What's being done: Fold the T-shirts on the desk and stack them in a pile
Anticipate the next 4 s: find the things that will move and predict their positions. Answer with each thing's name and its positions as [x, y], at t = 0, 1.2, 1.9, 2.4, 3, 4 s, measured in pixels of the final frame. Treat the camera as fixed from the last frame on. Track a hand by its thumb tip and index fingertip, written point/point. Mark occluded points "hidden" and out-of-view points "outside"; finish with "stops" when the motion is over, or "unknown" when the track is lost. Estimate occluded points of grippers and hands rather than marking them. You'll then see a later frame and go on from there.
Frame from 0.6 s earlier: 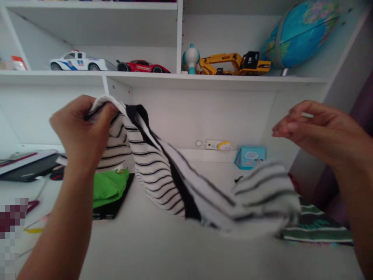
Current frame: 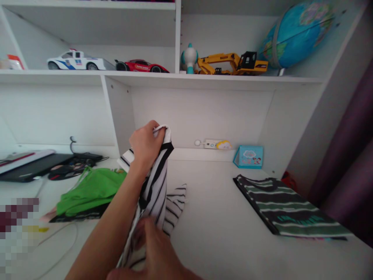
white T-shirt with black stripes: [154, 198] [177, 201] [179, 183] [204, 165] [185, 214] [185, 211]
left hand: [162, 127]/[158, 130] [180, 149]/[180, 152] [155, 139]/[161, 130] [93, 102]/[88, 76] [170, 196]/[166, 184] [169, 178]/[168, 172]
right hand: outside/[137, 237] [185, 128]/[181, 125] [207, 140]/[206, 141] [283, 97]/[281, 85] [202, 200]/[201, 187] [199, 181]/[199, 176]

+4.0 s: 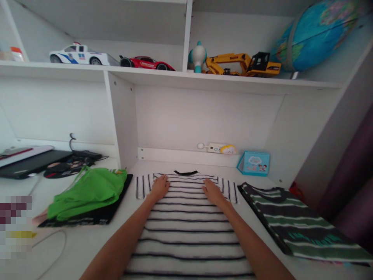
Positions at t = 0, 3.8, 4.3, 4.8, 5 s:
white T-shirt with black stripes: [185, 219] [202, 223] [205, 226] [197, 226] [190, 226]
left hand: [170, 182]/[169, 176] [188, 189]/[183, 178] [190, 193]/[189, 183] [188, 191]/[189, 183] [183, 192]/[186, 186]
right hand: [202, 187]/[202, 181] [214, 240]/[209, 224] [232, 192]/[235, 192] [200, 173]/[201, 169] [182, 192]/[183, 185]

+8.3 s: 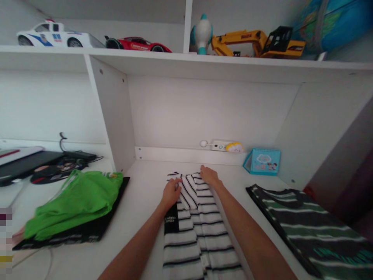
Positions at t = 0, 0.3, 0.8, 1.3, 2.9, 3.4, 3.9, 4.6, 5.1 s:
white T-shirt with black stripes: [196, 222] [196, 222] [196, 229] [201, 254] [200, 255] [199, 255] outside [201, 232] [199, 238]
left hand: [178, 187]/[182, 181] [176, 187]/[178, 179] [183, 187]/[179, 180] [204, 233]/[201, 207] outside outside outside [176, 198]/[174, 197] [180, 230]/[178, 213]
right hand: [200, 174]/[203, 170] [198, 176]/[200, 172] [195, 200]/[197, 185] outside/[227, 260] outside unknown

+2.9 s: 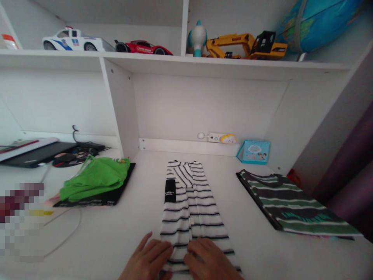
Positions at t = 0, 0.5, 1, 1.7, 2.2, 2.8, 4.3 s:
white T-shirt with black stripes: [191, 212] [190, 212] [191, 228] [194, 203] [191, 204] [190, 205] [203, 178]
left hand: [165, 271]/[176, 254] [160, 275]/[171, 262] [164, 240]/[168, 234] [175, 178]/[173, 178] [177, 196]/[175, 187] [184, 195]/[183, 181] [167, 173]/[173, 169]

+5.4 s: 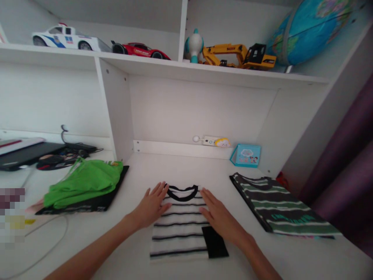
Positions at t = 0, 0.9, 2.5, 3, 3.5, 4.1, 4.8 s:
white T-shirt with black stripes: [184, 222] [188, 223] hidden [277, 202] stops
green T-shirt with beer mug print: [86, 183] [86, 183] [86, 183] [92, 180] [96, 179] [196, 193] [199, 199]
left hand: [169, 203]/[169, 187] [168, 212]/[170, 208] [194, 192]/[196, 185] [93, 171]/[78, 170] [88, 169]/[86, 169] [182, 197]/[185, 184] [175, 208]/[175, 209]
right hand: [200, 209]/[199, 193] [206, 212]/[204, 210] unknown

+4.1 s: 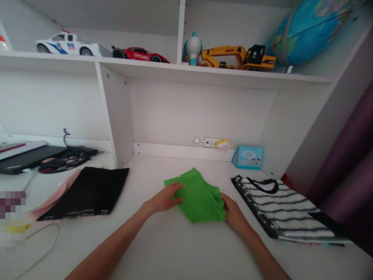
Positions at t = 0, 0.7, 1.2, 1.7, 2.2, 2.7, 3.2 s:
green T-shirt with beer mug print: [197, 197] [200, 203] [190, 240] [191, 236] [198, 214] [197, 217] [198, 226]
left hand: [182, 201]/[186, 187] [175, 213]/[175, 214] [188, 221]/[188, 222] [195, 230]/[194, 221] [140, 178]/[137, 169] [180, 217]/[187, 201] [156, 240]/[166, 234]
right hand: [219, 205]/[213, 196] [231, 193]/[227, 191] [211, 204]/[213, 204] [208, 212]/[208, 214] [243, 191]/[242, 189] [224, 203]/[222, 195] [224, 198]/[220, 189]

